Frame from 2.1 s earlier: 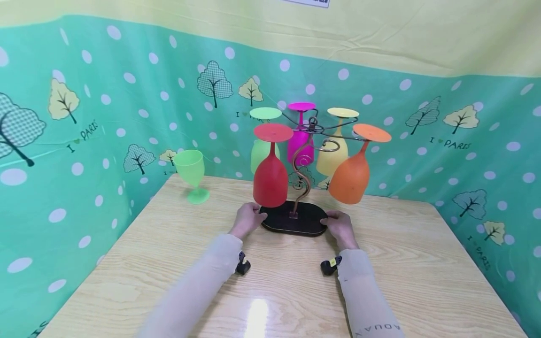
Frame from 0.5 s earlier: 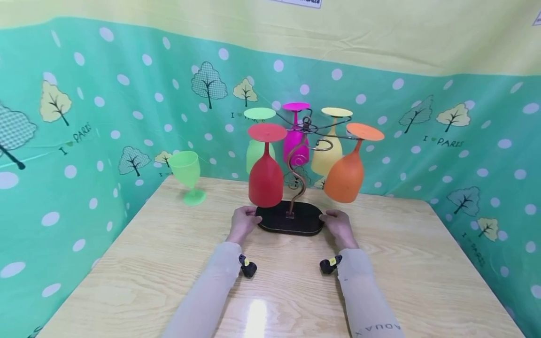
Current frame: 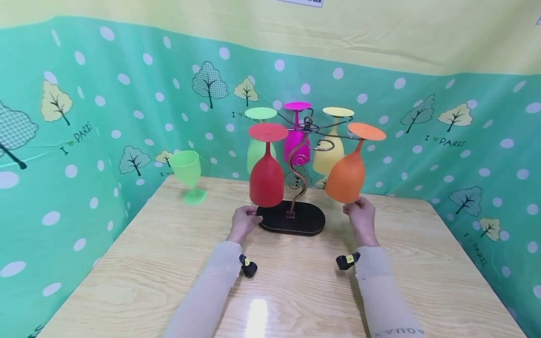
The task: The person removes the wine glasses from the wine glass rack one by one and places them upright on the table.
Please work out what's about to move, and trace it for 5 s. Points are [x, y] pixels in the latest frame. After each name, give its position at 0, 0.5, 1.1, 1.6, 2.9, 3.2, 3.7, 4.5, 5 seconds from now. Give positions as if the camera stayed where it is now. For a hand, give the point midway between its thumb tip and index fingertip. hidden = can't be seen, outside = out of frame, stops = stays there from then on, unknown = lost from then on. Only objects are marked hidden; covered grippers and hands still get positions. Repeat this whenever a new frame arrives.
right hand: [347, 201] [377, 161] [380, 133] [374, 136] [356, 123] [354, 120] [359, 118] [384, 123] [393, 143]

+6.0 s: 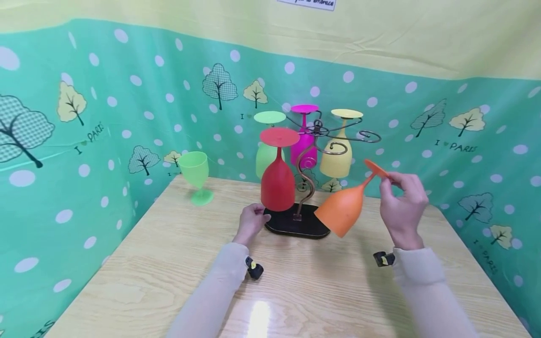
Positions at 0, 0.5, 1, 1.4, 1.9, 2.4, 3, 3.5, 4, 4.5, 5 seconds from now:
orange plastic wine glass: [348, 204] [340, 210] [339, 211] [336, 208] [333, 209] [329, 212] [324, 218] [319, 230] [303, 232] [283, 231] [262, 222]
left hand: [265, 213] [297, 239] [319, 247] [322, 234] [321, 232] [318, 230] [310, 230] [311, 234] [300, 236] [278, 238] [256, 231]
right hand: [387, 174] [378, 185] [379, 189] [379, 194] [374, 201] [368, 207] [373, 208] [349, 216] [338, 216] [329, 220] [327, 222]

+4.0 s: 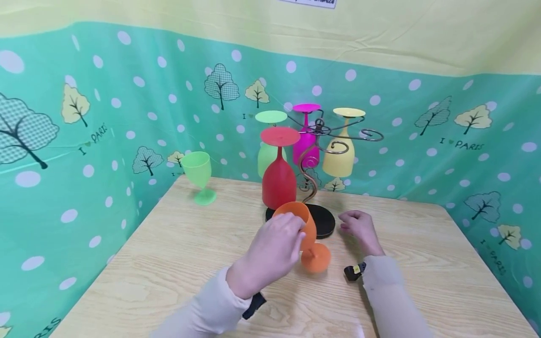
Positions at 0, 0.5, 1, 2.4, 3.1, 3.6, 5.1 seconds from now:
orange plastic wine glass: [304, 232] [285, 231] [263, 222] [235, 183] [235, 179] [236, 179] [230, 177]
left hand: [301, 236] [279, 237] [257, 231] [230, 178] [230, 173] [232, 171] [243, 177]
right hand: [340, 216] [331, 220] [330, 222] stops

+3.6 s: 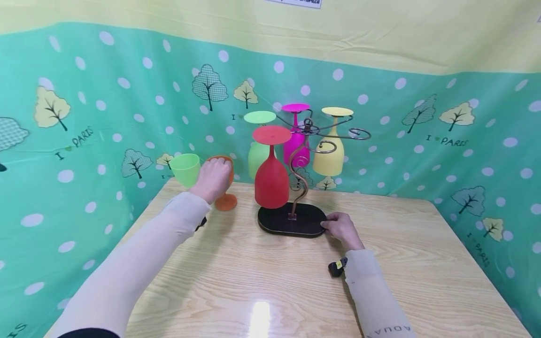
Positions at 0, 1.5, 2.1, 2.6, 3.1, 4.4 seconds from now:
left hand: [222, 172] [233, 178] [244, 198] [249, 207] [253, 213] [256, 216]

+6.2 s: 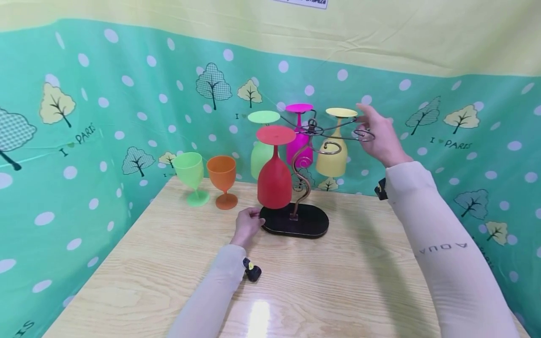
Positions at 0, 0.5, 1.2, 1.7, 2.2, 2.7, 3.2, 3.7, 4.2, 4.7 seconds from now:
yellow plastic wine glass: [334, 150] [336, 148] [344, 150] [345, 152] [341, 146] [333, 146] [330, 141] [351, 143] [368, 150] [365, 162]
right hand: [362, 114] [358, 117] [361, 110] [361, 107] [348, 100] [347, 105] [360, 104] [377, 104] [392, 110] [400, 129]

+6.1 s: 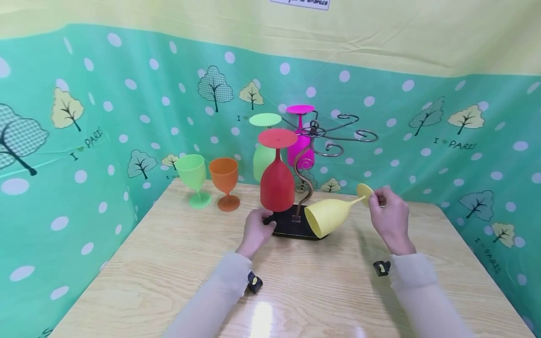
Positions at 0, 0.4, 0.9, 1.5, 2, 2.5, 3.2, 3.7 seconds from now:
yellow plastic wine glass: [336, 212] [330, 216] [320, 218] [315, 226] [305, 232] [282, 234] [248, 219] [231, 209]
left hand: [270, 220] [284, 230] [299, 240] [300, 244] [292, 247] [267, 245] [236, 225] [223, 211]
right hand: [373, 196] [368, 202] [359, 210] [352, 220] [342, 224] [337, 222] [328, 223] [327, 225]

